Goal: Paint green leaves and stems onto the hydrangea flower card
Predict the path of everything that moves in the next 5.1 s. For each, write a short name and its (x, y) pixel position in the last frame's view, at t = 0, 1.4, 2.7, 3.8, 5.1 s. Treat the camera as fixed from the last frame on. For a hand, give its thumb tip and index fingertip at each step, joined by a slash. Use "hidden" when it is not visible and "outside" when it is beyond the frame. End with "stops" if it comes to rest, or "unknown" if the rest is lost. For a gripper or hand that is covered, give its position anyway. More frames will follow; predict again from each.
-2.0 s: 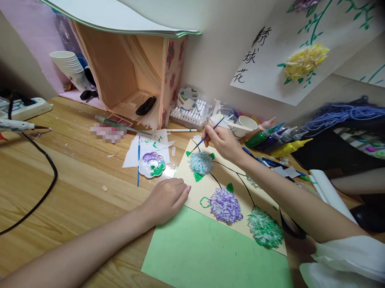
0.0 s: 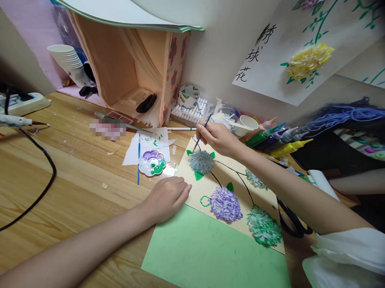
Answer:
thin blue paintbrush: (202, 133) (197, 133) (195, 136) (195, 131) (191, 132)
right hand: (196, 125)/(199, 140) (191, 129)/(195, 142) (188, 132)/(194, 143) (189, 125)/(195, 139) (183, 127)/(191, 138)

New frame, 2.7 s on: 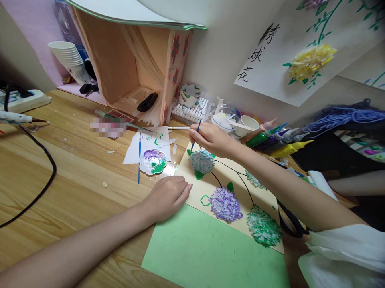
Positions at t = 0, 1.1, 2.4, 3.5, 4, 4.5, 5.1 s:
thin blue paintbrush: (196, 135) (196, 130) (192, 131) (192, 131) (194, 128) (250, 112) (275, 199)
right hand: (189, 131)/(195, 142) (190, 125)/(196, 139) (184, 126)/(191, 138) (184, 126)/(190, 138) (187, 124)/(192, 136) (250, 101)/(234, 119) (277, 196)/(256, 195)

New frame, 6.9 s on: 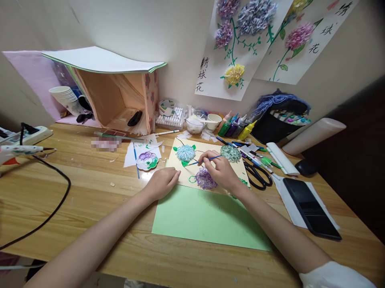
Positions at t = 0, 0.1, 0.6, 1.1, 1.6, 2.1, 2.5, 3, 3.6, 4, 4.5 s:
thin blue paintbrush: (204, 161) (204, 160) (207, 158) (206, 157) (211, 154) (217, 153) (269, 135) (252, 150) (159, 149) (158, 153) (214, 134)
left hand: (180, 172)/(172, 183) (180, 172)/(172, 183) (180, 172)/(173, 184) (180, 172)/(173, 184) (180, 173)/(173, 184) (180, 172)/(173, 183) (176, 170)/(170, 182) (131, 150)/(133, 150) (126, 149)/(131, 156) stops
right hand: (204, 158)/(200, 165) (204, 159)/(199, 165) (206, 156)/(201, 162) (208, 154)/(203, 160) (210, 151)/(206, 158) (216, 148)/(210, 157) (274, 125)/(259, 139) (241, 146)/(235, 147) (156, 147)/(153, 155) (155, 152)/(152, 159) (212, 132)/(204, 135)

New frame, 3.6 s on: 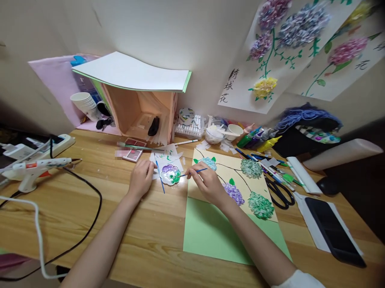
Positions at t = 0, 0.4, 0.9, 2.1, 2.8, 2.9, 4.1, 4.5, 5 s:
thin blue paintbrush: (193, 172) (188, 173) (255, 164) (248, 195) (247, 195) (247, 196) (247, 194) stops
left hand: (153, 163)/(156, 170) (154, 162)/(157, 170) (154, 162)/(156, 170) (205, 195)/(202, 194) stops
right hand: (191, 170)/(186, 177) (186, 171)/(182, 177) (254, 162)/(242, 162) (244, 197)/(239, 198) (245, 197)/(240, 199) (245, 197)/(240, 200) (245, 195)/(242, 199) (245, 196)/(243, 200) (242, 195)/(237, 198)

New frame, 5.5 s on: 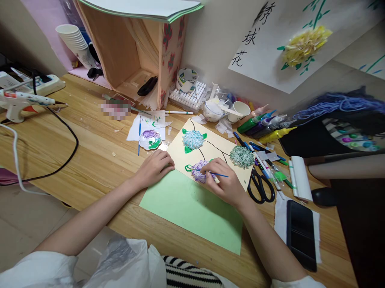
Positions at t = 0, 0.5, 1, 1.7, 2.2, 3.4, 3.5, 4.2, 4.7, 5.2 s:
thin blue paintbrush: (209, 172) (209, 172) (211, 173) (212, 172) (209, 173) (163, 144) (165, 143) (199, 139) (209, 177) (210, 176)
left hand: (175, 167)/(173, 167) (174, 167)/(173, 167) (174, 167)/(174, 166) (174, 167)/(173, 167) (174, 167)/(173, 167) (172, 178)/(164, 181) (172, 178)/(164, 181) (170, 175)/(161, 180) stops
right hand: (207, 173)/(201, 175) (207, 173)/(201, 175) (208, 173)/(202, 176) (210, 172)/(204, 176) (207, 173)/(202, 176) (163, 146)/(156, 150) (164, 144)/(157, 148) (201, 138)/(192, 141) (205, 176)/(197, 176) (205, 174)/(198, 175)

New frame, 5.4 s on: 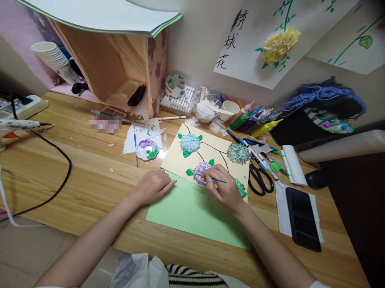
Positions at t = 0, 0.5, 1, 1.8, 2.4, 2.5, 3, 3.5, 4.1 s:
thin blue paintbrush: (209, 178) (210, 176) (212, 176) (213, 177) (206, 174) (205, 173) (203, 173) (207, 174) (204, 174)
right hand: (208, 178)/(201, 181) (205, 176)/(200, 179) (206, 174)/(202, 178) (207, 175)/(202, 180) (201, 174)/(198, 177) (200, 173)/(197, 176) (197, 173)/(194, 175) (202, 174)/(197, 177) (199, 174)/(194, 176)

